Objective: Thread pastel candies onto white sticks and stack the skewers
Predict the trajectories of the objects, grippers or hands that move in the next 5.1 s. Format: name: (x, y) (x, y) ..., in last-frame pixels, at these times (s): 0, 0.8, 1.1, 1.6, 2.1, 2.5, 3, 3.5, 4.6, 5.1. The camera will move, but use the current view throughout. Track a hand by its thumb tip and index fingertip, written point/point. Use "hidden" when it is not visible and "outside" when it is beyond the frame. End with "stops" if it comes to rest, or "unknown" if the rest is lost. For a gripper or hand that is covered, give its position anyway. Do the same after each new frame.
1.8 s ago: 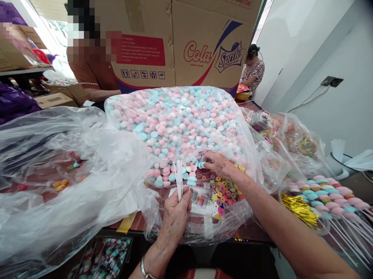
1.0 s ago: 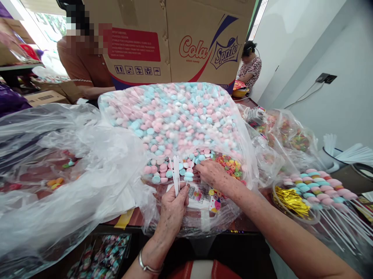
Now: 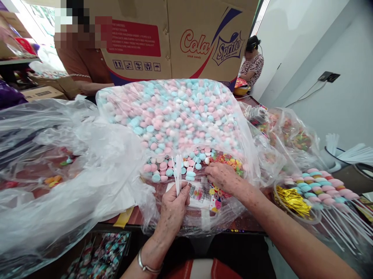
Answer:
bundle of white sticks: (178, 176) (191, 181) (190, 179) (190, 179) (180, 177) (180, 177) (178, 177) (179, 177) (189, 178) (188, 178)
white candy skewer stick: (189, 180) (197, 184) (197, 184) (197, 184) (191, 181) (190, 181) (189, 180) (190, 181) (195, 183) (194, 183)
green candy ring: hidden (208, 162) (208, 165) (206, 167) (193, 172) (193, 172) (192, 171) (193, 172) (200, 175) (199, 174)
left hand: (191, 185)/(190, 187) (195, 191)/(197, 197) (195, 191)/(197, 197) (195, 190)/(196, 196) (191, 186)/(191, 188) (190, 187)/(190, 189) (190, 186)/(190, 188) (190, 186)/(190, 188) (194, 190)/(195, 195) (193, 188)/(195, 194)

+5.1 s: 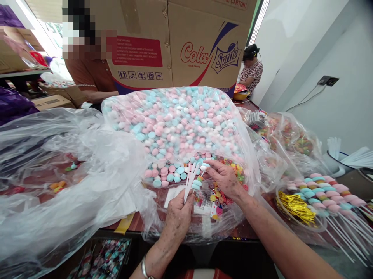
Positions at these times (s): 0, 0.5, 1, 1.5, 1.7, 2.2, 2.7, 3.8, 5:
bundle of white sticks: (189, 184) (187, 184) (179, 181) (177, 182) (178, 183) (178, 183) (182, 182) (188, 184) (188, 183)
white candy skewer stick: (195, 188) (193, 189) (189, 187) (188, 186) (188, 187) (189, 187) (191, 187) (195, 189) (194, 189)
green candy ring: (199, 179) (197, 179) (192, 179) (190, 177) (190, 178) (191, 178) (193, 179) (198, 181) (196, 182)
blue and white marshmallow: (205, 167) (199, 173) (192, 175) (190, 172) (191, 172) (192, 173) (194, 173) (200, 176) (197, 177)
left hand: (194, 194)/(196, 200) (194, 192)/(194, 200) (189, 192)/(189, 199) (187, 192)/(188, 196) (188, 192)/(189, 197) (189, 192)/(190, 195) (190, 192)/(191, 197) (194, 194)/(196, 201) (193, 193)/(192, 204)
right hand: (205, 168)/(202, 163) (203, 177)/(194, 170) (205, 164)/(197, 160) (210, 171)/(206, 174) (210, 172)/(204, 173) (208, 170)/(207, 174) (203, 171)/(200, 173) (205, 171)/(199, 167) (204, 176)/(195, 171)

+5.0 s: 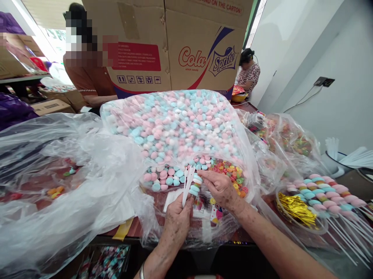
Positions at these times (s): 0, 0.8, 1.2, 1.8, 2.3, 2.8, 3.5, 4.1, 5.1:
bundle of white sticks: (187, 186) (183, 185) (182, 185) (180, 185) (181, 185) (188, 187) (188, 187) (179, 183) (180, 183)
pink and white marshmallow: hidden hidden hidden (204, 180) (206, 175) (209, 168) (203, 172) (195, 170) hidden
left hand: (192, 196)/(192, 207) (189, 197)/(190, 206) (189, 196)/(189, 205) (188, 195)/(190, 201) (189, 196)/(190, 202) (194, 198)/(195, 208) (193, 197)/(193, 208) (196, 193)/(190, 204) (191, 190)/(191, 194)
right hand: (204, 179)/(194, 174) (208, 162)/(202, 157) (207, 163)/(203, 159) (204, 178)/(206, 184) (205, 181)/(202, 182) (209, 168)/(210, 165) (205, 174)/(201, 168) (193, 183)/(190, 167) (294, 158)/(285, 156)

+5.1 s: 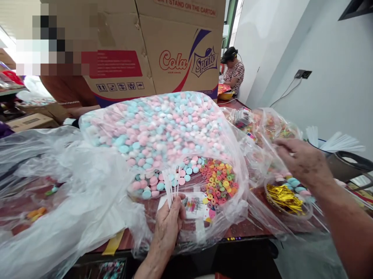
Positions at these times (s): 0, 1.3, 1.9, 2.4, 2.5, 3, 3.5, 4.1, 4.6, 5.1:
bundle of white sticks: (170, 188) (166, 192) (177, 191) (175, 191) (175, 191) (175, 191) (173, 190) (174, 190) (175, 189) (177, 191)
white candy skewer stick: hidden (180, 187) (188, 188) (186, 189) (186, 189) (185, 191) (183, 190) (184, 192) stops
blue and white marshmallow: hidden hidden (196, 167) (193, 171) (192, 171) (189, 174) (183, 192) (184, 192) stops
left hand: (180, 195)/(183, 199) (180, 198)/(180, 207) (184, 201)/(185, 214) (185, 201)/(185, 210) (184, 201)/(185, 210) (184, 201)/(182, 216) (180, 201)/(182, 208) (181, 201)/(184, 208) (181, 201)/(184, 209) (185, 202)/(185, 213)
right hand: (277, 151)/(269, 150) (188, 183)/(183, 180) (196, 167)/(197, 163) (193, 171)/(190, 166) (192, 172)/(189, 168) (192, 176)/(184, 174) (202, 166)/(196, 164) (203, 176)/(201, 177) (201, 172)/(200, 175) (194, 171)/(195, 170)

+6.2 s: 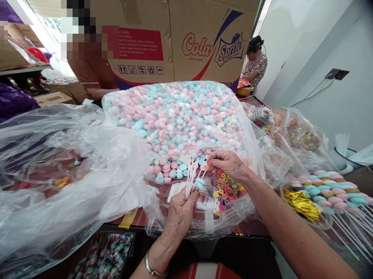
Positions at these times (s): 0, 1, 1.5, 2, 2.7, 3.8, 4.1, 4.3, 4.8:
bundle of white sticks: (190, 180) (182, 178) (184, 178) (189, 179) (188, 178) (185, 178) stops
orange candy ring: (206, 166) (196, 173) (197, 173) (201, 176) (200, 176) stops
pink and white marshmallow: hidden hidden hidden (209, 159) (207, 162) (199, 170) stops
left hand: (196, 191)/(195, 202) (191, 189)/(192, 197) (191, 189)/(192, 195) (196, 191)/(196, 199) (195, 190)/(196, 198) (192, 189)/(193, 199) stops
right hand: (209, 161)/(208, 165) (210, 169)/(206, 168) (203, 169)/(199, 169) (208, 158)/(212, 156) (207, 162)/(205, 162) (209, 167)/(201, 158) (218, 171)/(216, 174) (215, 176)/(213, 179) (218, 166)/(216, 170)

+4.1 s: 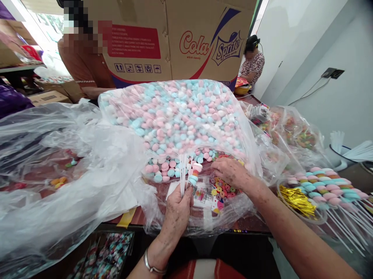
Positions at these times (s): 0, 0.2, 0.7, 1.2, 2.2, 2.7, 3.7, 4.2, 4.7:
red candy ring: hidden hidden hidden hidden (204, 165) (201, 164) (197, 162) (201, 164) (201, 165)
right hand: (216, 169)/(214, 172) (213, 174)/(212, 178) (216, 165)/(214, 168) (210, 166)/(208, 166) (208, 169)/(200, 165) (207, 153)/(200, 149) (200, 163)/(198, 158) (203, 160)/(200, 155) (203, 160)/(200, 154)

